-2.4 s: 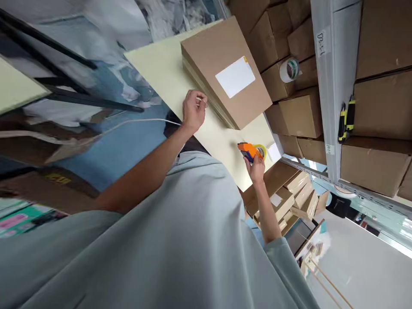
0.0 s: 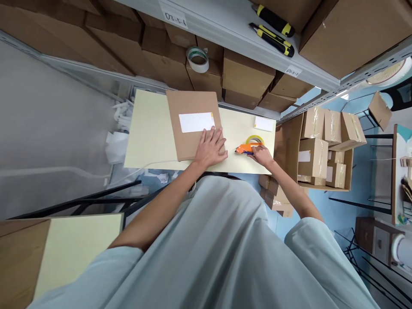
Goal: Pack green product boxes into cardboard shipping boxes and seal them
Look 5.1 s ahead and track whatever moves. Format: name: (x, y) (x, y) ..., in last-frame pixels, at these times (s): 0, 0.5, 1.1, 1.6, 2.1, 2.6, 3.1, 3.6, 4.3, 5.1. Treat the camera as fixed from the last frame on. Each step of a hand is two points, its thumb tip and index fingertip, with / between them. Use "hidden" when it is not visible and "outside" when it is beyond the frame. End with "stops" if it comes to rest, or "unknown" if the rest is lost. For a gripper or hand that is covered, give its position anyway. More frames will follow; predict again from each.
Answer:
cardboard shipping box with white label: (194, 124) (186, 134) (186, 135) (188, 136) (180, 145) (172, 136) (176, 136) (187, 137) (181, 132) (184, 138)
orange and blue tape dispenser: (249, 146) (224, 156) (221, 168) (262, 157) (231, 151) (217, 158) (266, 151) (238, 140) (237, 147) (240, 142)
left hand: (226, 151)/(229, 139) (222, 149)/(224, 134) (224, 135)/(231, 126) (225, 140)/(234, 135) (216, 150)/(218, 139) (215, 144)/(215, 131) (216, 151)/(219, 141) (212, 172)/(215, 168) (202, 150)/(196, 135) (190, 164)/(198, 150)
right hand: (247, 156)/(252, 152) (216, 169)/(220, 164) (223, 174)/(225, 170) (259, 165)/(264, 161) (230, 160)/(233, 155) (219, 167)/(221, 162) (262, 159)/(267, 156) (238, 148)/(241, 143) (241, 151)/(240, 149) (240, 151)/(243, 144)

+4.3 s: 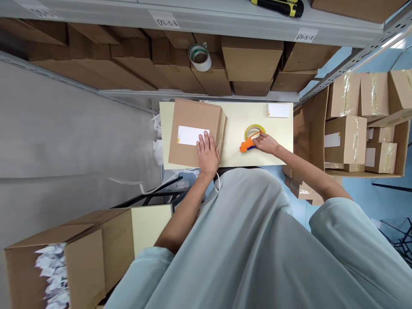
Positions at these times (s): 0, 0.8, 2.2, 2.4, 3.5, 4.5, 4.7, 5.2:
cardboard shipping box with white label: (196, 133) (199, 138) (201, 146) (198, 147) (174, 152) (195, 142) (195, 144) (196, 146)
orange and blue tape dispenser: (252, 139) (255, 133) (255, 136) (262, 131) outside outside stops
left hand: (217, 148)/(210, 134) (208, 162)/(213, 148) (242, 150)/(240, 140) (241, 151)/(241, 145) (202, 56)/(200, 34) (191, 157)/(183, 158) (190, 155)/(181, 157) (179, 162)/(177, 161)
right hand: (256, 142)/(255, 141) (255, 143)/(257, 135) (250, 144)/(255, 139) (255, 137)/(258, 133) outside (239, 145)/(239, 144) (231, 144)/(235, 138) unknown

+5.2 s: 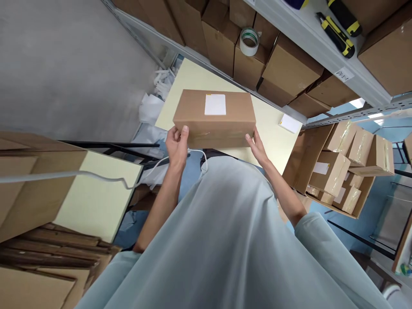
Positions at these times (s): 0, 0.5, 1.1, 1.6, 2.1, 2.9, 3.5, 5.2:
cardboard shipping box with white label: (214, 118) (229, 124) (230, 123) (233, 118) (241, 111) (240, 132) (264, 241) (304, 262)
left hand: (189, 125)/(183, 124) (207, 120)/(197, 111) (223, 130)/(217, 115) (207, 109)/(203, 107) (201, 107)/(209, 115) (223, 114)/(227, 110) (260, 201)/(264, 192) unknown

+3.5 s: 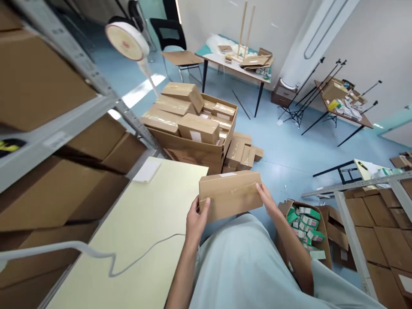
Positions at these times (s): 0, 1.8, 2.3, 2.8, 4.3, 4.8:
cardboard shipping box with white label: (230, 195) (274, 136) (259, 142) (257, 143) (234, 146) (234, 146)
right hand: (257, 183)/(252, 181) (284, 134)/(284, 138) (267, 144)/(267, 147) (265, 145)/(266, 148) (235, 193)/(227, 195) outside

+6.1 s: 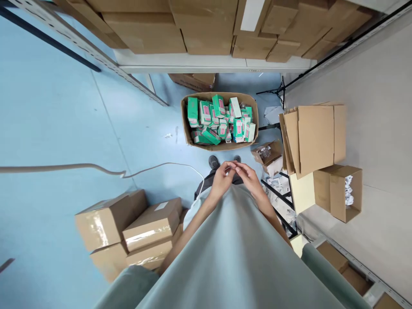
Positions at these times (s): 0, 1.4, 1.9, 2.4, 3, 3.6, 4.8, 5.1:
green product box with pink bottle picture: hidden (220, 130) (217, 129) (216, 129) (218, 133) (274, 165) outside outside
left hand: (236, 167)/(234, 168) (218, 140)/(218, 140) (214, 134)/(217, 134) unknown
right hand: (235, 167)/(231, 163) (220, 133)/(219, 127) (217, 130)/(216, 122) (217, 134)/(218, 128) (220, 138)/(227, 130) (288, 174)/(283, 174) outside/(310, 306) outside

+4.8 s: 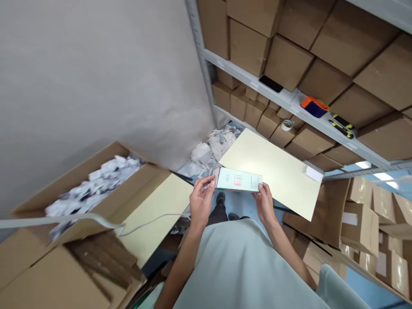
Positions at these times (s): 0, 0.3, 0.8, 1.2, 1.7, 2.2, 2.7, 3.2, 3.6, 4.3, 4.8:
green product box with pink bottle picture: (239, 179) (249, 162) (263, 152) (274, 154) (277, 154) (270, 150) (271, 152) (271, 149) (271, 147) (272, 149) (273, 149)
left hand: (213, 181)/(214, 177) (234, 156)/(231, 146) (261, 158)/(262, 150) (274, 157)/(270, 153) (271, 158)/(268, 159) (264, 159)/(262, 156) (265, 162)/(262, 157) (263, 160)/(262, 159) (265, 164)/(258, 154) (265, 162)/(262, 160) (265, 158)/(262, 158)
right hand: (260, 184)/(258, 184) (266, 180)/(264, 176) (272, 169)/(268, 170) (278, 167)/(275, 164) (278, 166)/(273, 165) (270, 160)/(275, 158) (275, 145)/(280, 144) (279, 141)/(279, 139) (274, 140)/(286, 135) (280, 140)/(279, 138) (281, 143)/(282, 142)

